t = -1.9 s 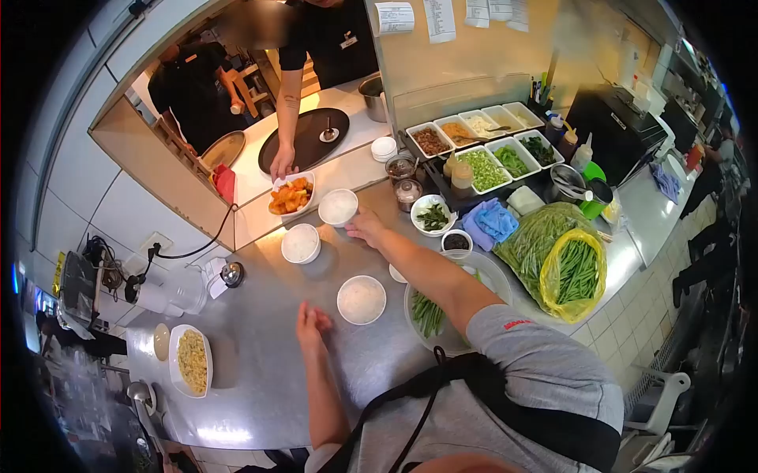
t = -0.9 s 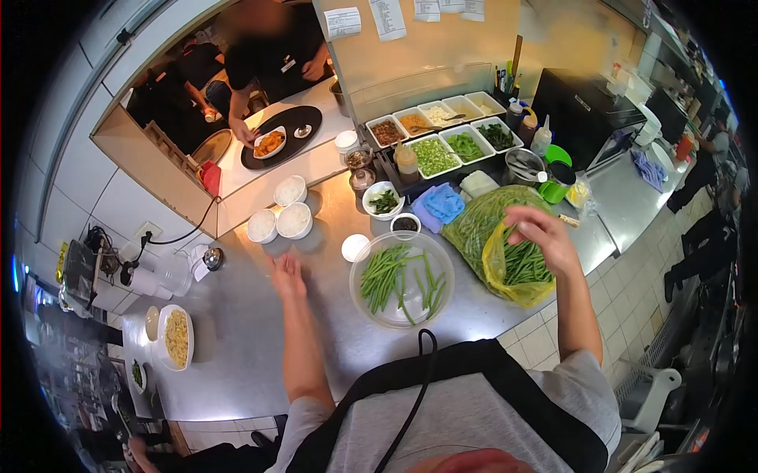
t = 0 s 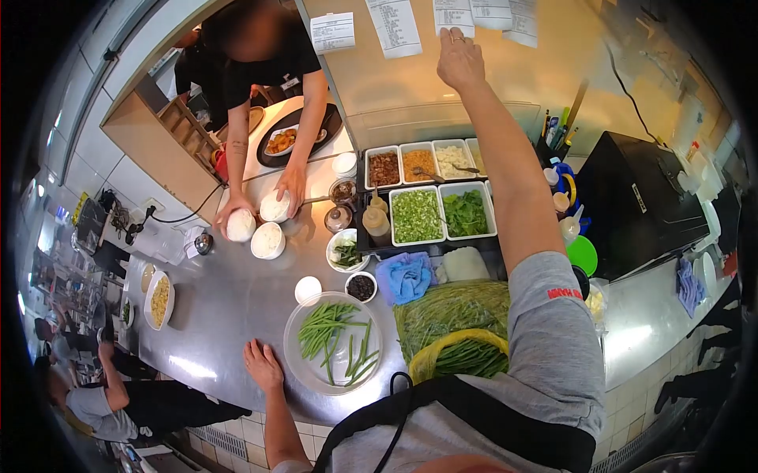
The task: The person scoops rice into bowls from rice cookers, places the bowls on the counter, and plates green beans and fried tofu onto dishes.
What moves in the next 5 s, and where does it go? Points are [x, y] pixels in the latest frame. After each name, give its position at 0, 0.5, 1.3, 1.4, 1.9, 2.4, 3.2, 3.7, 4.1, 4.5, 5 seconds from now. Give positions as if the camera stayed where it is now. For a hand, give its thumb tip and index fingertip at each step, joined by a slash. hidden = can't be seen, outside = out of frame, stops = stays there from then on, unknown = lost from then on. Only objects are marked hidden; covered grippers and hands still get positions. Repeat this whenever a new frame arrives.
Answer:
right hand: [449, 51]/[447, 32] [454, 47]/[449, 27] [459, 41]/[451, 18] [459, 38]/[447, 16] [454, 36]/[444, 11] [441, 63]/[443, 33] [462, 80]/[474, 47] [462, 79]/[476, 46] [461, 83]/[478, 53] [482, 81]/[503, 58] [506, 63]/[516, 62]

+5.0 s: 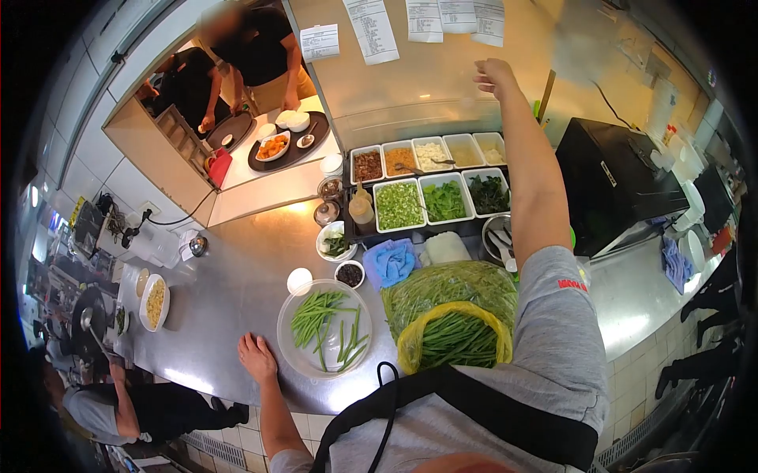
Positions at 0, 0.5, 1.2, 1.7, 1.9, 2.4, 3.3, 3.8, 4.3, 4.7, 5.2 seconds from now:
left hand: [259, 339]/[247, 335] [259, 339]/[247, 334] [259, 339]/[247, 334] [259, 339]/[248, 334] [260, 338]/[248, 334] [259, 340]/[247, 336] [271, 352]/[259, 346] [264, 350]/[254, 338] [555, 418]/[561, 408] outside outside
right hand: [474, 62]/[484, 61] [488, 38]/[489, 41] [492, 37]/[490, 36] [482, 14]/[485, 1] [453, 28]/[455, 15] [463, 351]/[427, 335] [474, 399]/[471, 407] [582, 428]/[566, 434] outside outside unknown

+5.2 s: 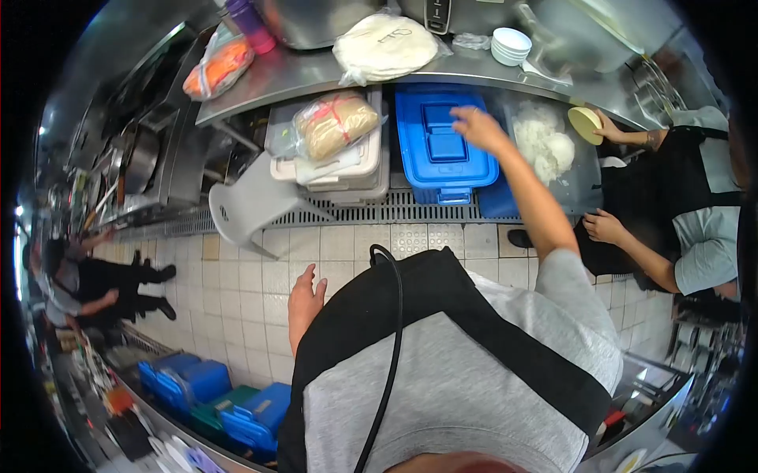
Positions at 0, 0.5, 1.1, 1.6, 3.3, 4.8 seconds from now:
small white bowl: [510, 43] [511, 42] [482, 17] [278, 73] [208, 31] outside
small white bowl: [510, 48] [505, 42] [468, 12] [301, 39] [308, 60] [308, 60]
left hand: [323, 282]/[312, 266] [299, 175]/[293, 162] [410, 33]/[423, 40] [257, 76]/[279, 71] [190, 35]/[212, 27] outside
right hand: [453, 125]/[452, 112] [510, 51]/[510, 47] [480, 31]/[487, 27] [313, 56]/[317, 56] outside outside

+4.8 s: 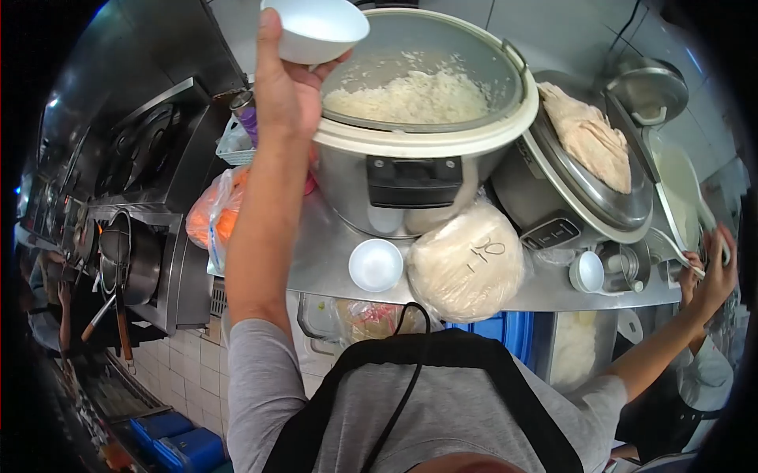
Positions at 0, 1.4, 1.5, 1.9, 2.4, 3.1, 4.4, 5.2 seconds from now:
small white bowl: [314, 26] [293, 36] [294, 33] [301, 29] [315, 29] [297, 29] [305, 26] [334, 27]
white rice paddle: [708, 219] hidden hidden [435, 45] [384, 11] hidden hidden outside
left hand: [259, 18]/[294, 1] [270, 16]/[288, 5] [268, 16]/[287, 2] [287, 14]/[280, 18] [279, 10]/[311, 20] [269, 12]/[284, 18] [271, 11]/[297, 17] [290, 5]/[321, 14]
right hand: [712, 242]/[714, 228] [372, 112]/[384, 109] [380, 118]/[403, 115] [456, 35]/[488, 49] [404, 5]/[408, 0] [411, 118]/[424, 121] [369, 108]/[369, 104] [469, 10]/[471, 21]

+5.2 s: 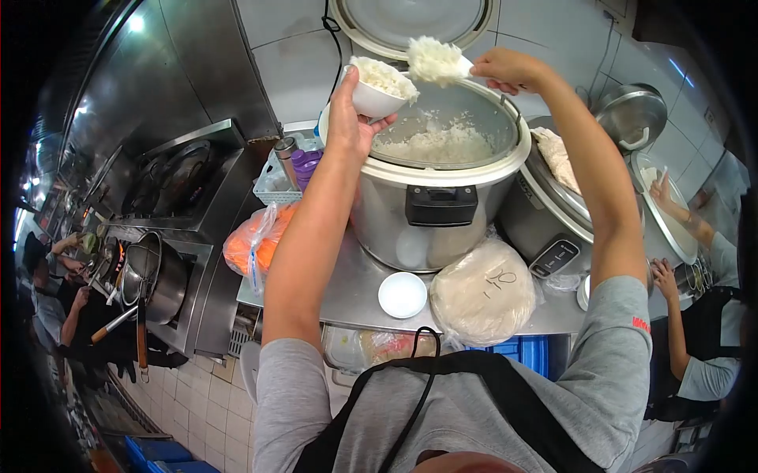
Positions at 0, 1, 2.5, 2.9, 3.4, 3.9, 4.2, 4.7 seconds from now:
small white bowl: [380, 89] [388, 91] [383, 83] [391, 93] [374, 88] [333, 209] [317, 272] [326, 257]
white rice paddle: [448, 64] [410, 49] [421, 43] [414, 72] [412, 64] [464, 134] [511, 152] [377, 310]
large rice cooker lid: [415, 19] [415, 19] [415, 19] [415, 19] [415, 19] [437, 126] [465, 151] [463, 146]
left hand: [352, 68]/[368, 76] [349, 69]/[379, 77] [352, 68]/[375, 63] [362, 68]/[386, 70] [334, 73]/[370, 74] [261, 133]/[281, 104] [290, 274]/[309, 260] [309, 285]/[311, 282]
right hand: [474, 74]/[476, 83] [451, 79]/[423, 57] [448, 80]/[438, 59] [453, 95]/[435, 71] [458, 100]/[430, 76] [501, 133]/[478, 114] [513, 166]/[504, 138] [408, 322]/[404, 312]

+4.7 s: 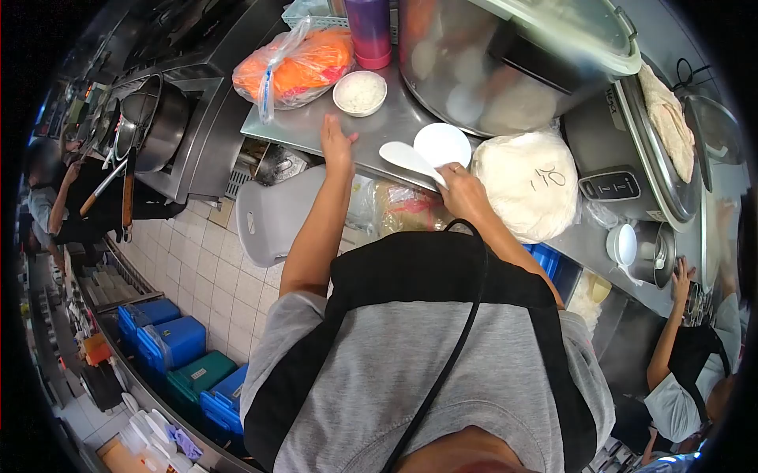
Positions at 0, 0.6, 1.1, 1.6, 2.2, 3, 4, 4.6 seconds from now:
small white bowl: [442, 148] [348, 23] outside outside outside outside outside outside
white rice paddle: [410, 160] [637, 20] hidden hidden outside [493, 2] outside hidden
large rice cooker lid: [566, 24] outside hidden hidden hidden hidden hidden hidden
left hand: [332, 116]/[334, 114] [264, 27]/outside unknown
right hand: [443, 184]/[440, 170] [625, 29]/[622, 16] outside [522, 13]/[530, 13] outside/[595, 10] outside outside unknown

